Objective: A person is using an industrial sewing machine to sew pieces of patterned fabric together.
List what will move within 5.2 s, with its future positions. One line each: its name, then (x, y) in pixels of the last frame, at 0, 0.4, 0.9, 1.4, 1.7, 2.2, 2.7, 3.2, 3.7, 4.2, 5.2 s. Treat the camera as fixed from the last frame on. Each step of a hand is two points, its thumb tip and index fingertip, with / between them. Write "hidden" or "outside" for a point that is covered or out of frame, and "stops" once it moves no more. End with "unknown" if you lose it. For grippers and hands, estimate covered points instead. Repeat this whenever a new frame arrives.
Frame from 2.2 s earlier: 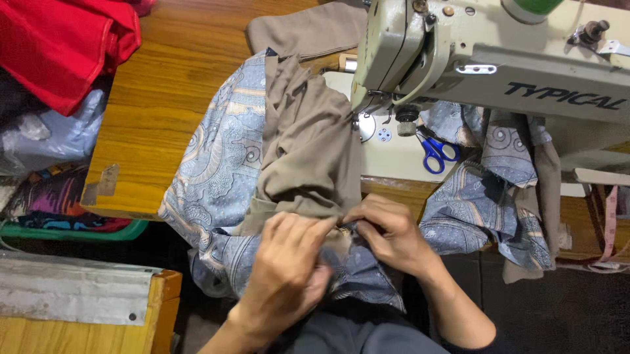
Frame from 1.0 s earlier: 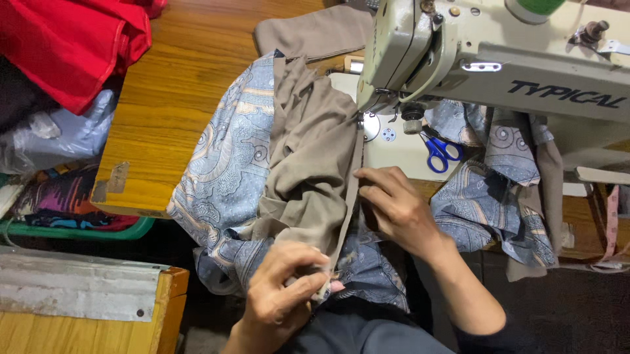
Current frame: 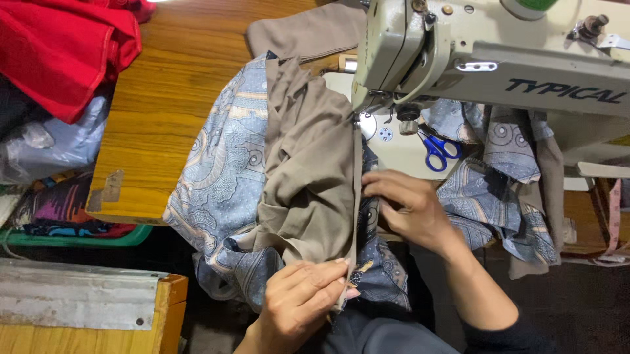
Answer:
taupe and blue patterned garment: (282, 184) (284, 186) (283, 187) (283, 192) (283, 189) (287, 179) (284, 179) (286, 178) (292, 174) (287, 174) (285, 179)
left hand: (354, 294)/(344, 287) (364, 294)/(353, 298) (370, 301)/(358, 299) (430, 332)/(426, 306) (392, 260)/(363, 215) (354, 191)/(361, 180) (347, 179)/(359, 174) (355, 179)/(359, 168) (395, 255)/(376, 253) (354, 223)/(335, 217) (350, 188)/(349, 189)
right hand: (381, 198)/(366, 195) (376, 186)/(352, 175) (368, 183)/(361, 182) (368, 179)/(363, 174) (377, 181)/(365, 176) (375, 186)/(368, 186) (371, 194)/(363, 191) (371, 189)/(358, 191) (383, 195)/(362, 179) (363, 184)/(355, 183) (361, 154)/(359, 149)

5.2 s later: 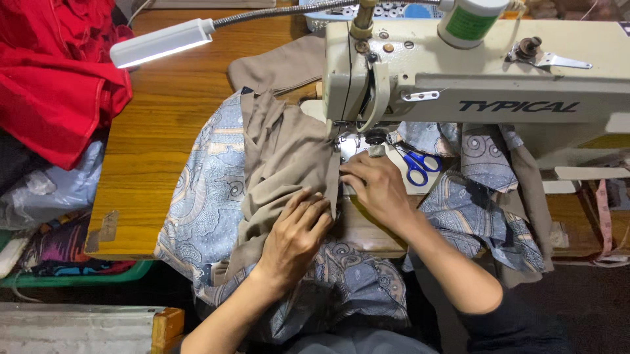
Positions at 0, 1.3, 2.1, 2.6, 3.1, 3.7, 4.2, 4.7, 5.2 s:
left hand: (329, 214)/(329, 214) (329, 222)/(339, 215) (331, 225)/(341, 219) (333, 219)/(337, 213) (328, 218)/(336, 208) (328, 211)/(333, 200) (326, 205)/(330, 195) (312, 207)/(320, 200) (328, 213)/(333, 209)
right hand: (343, 177)/(340, 172) (345, 167)/(342, 168) (356, 178)/(345, 178) (353, 186)/(341, 179) (350, 186)/(337, 180) (347, 184)/(333, 171) (349, 179)/(331, 166) (336, 184)/(332, 180) (343, 177)/(336, 175)

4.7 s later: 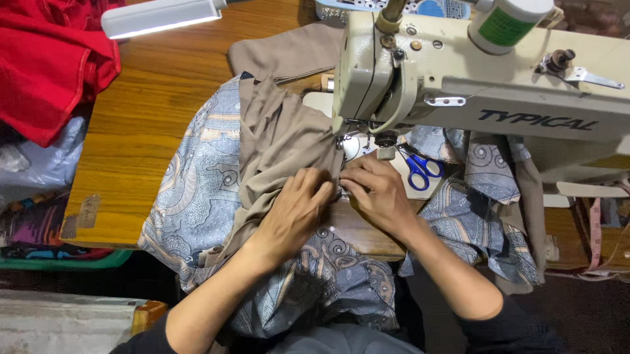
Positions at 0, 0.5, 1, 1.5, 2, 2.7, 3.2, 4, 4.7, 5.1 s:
left hand: (316, 204)/(324, 197) (333, 212)/(338, 208) (340, 209)/(341, 204) (341, 204)/(344, 203) (337, 214)/(345, 209) (341, 213)/(348, 208) (324, 216)/(340, 210) (329, 213)/(339, 202) (329, 208)/(339, 195) (331, 198)/(337, 192)
right hand: (341, 182)/(337, 177) (348, 174)/(341, 172) (347, 175)/(345, 171) (345, 174)/(343, 175) (353, 187)/(344, 182) (368, 187)/(348, 181) (355, 194)/(340, 183) (355, 192)/(338, 176) (359, 185)/(339, 169) (359, 183)/(337, 166)

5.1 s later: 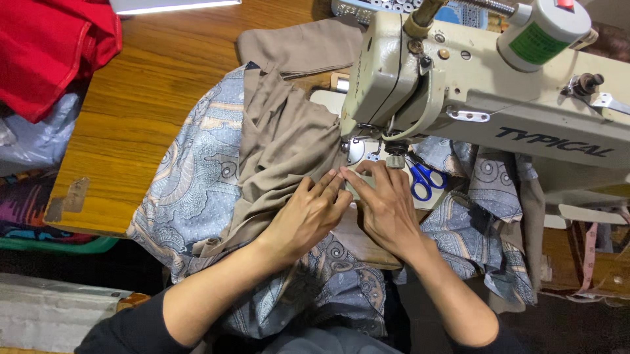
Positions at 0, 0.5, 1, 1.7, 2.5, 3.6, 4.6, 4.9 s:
taupe and blue patterned garment: (258, 192) (257, 195) (257, 196) (256, 192) (255, 189) (254, 195) (255, 223) (254, 224)
left hand: (334, 203)/(341, 198) (331, 199)/(335, 200) (322, 194)/(335, 191) (334, 204)/(348, 192) (335, 194)/(346, 187) (334, 186)/(345, 175) (309, 236)/(311, 230) (317, 236)/(317, 233)
right hand: (362, 190)/(342, 171) (358, 180)/(338, 172) (345, 188)/(342, 177) (345, 199)/(347, 201) (346, 194)/(350, 201) (351, 187)/(349, 191) (343, 202)/(337, 199) (345, 207)/(338, 206)

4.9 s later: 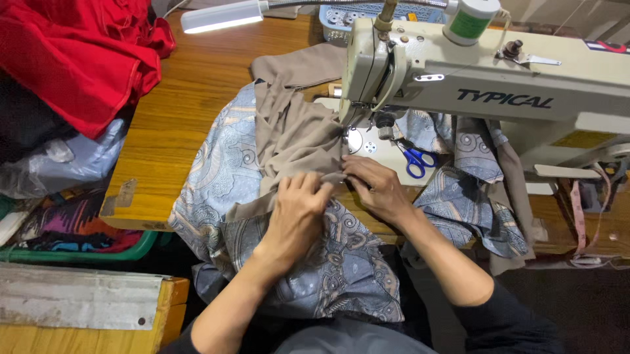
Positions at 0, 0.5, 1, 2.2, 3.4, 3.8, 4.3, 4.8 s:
left hand: (327, 195)/(326, 192) (349, 233)/(349, 233) (352, 228)/(355, 197) (340, 222)/(344, 227) (345, 202)/(349, 197) (341, 198)/(340, 201) (348, 197)/(343, 197) (341, 197)/(340, 200)
right hand: (347, 175)/(341, 174) (352, 188)/(343, 179) (351, 202)/(348, 194) (358, 192)/(354, 190) (356, 197)/(359, 205) (353, 199)/(344, 197) (360, 188)/(349, 188) (350, 168)/(347, 163)

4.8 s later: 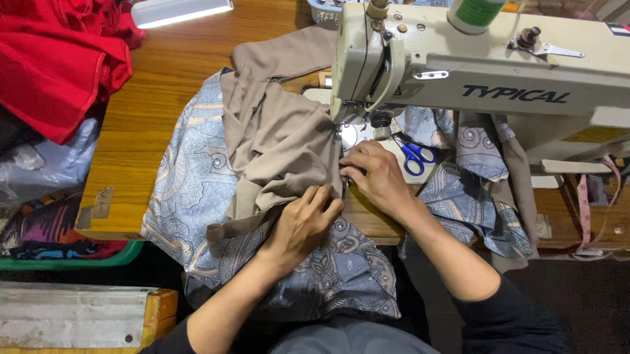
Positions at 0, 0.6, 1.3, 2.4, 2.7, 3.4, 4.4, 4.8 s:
right hand: (344, 169)/(341, 164) (345, 166)/(343, 164) (339, 167)/(338, 168) (345, 164)/(338, 164) (351, 180)/(340, 174) (357, 181)/(339, 175) (350, 190)/(337, 177) (347, 186)/(335, 176)

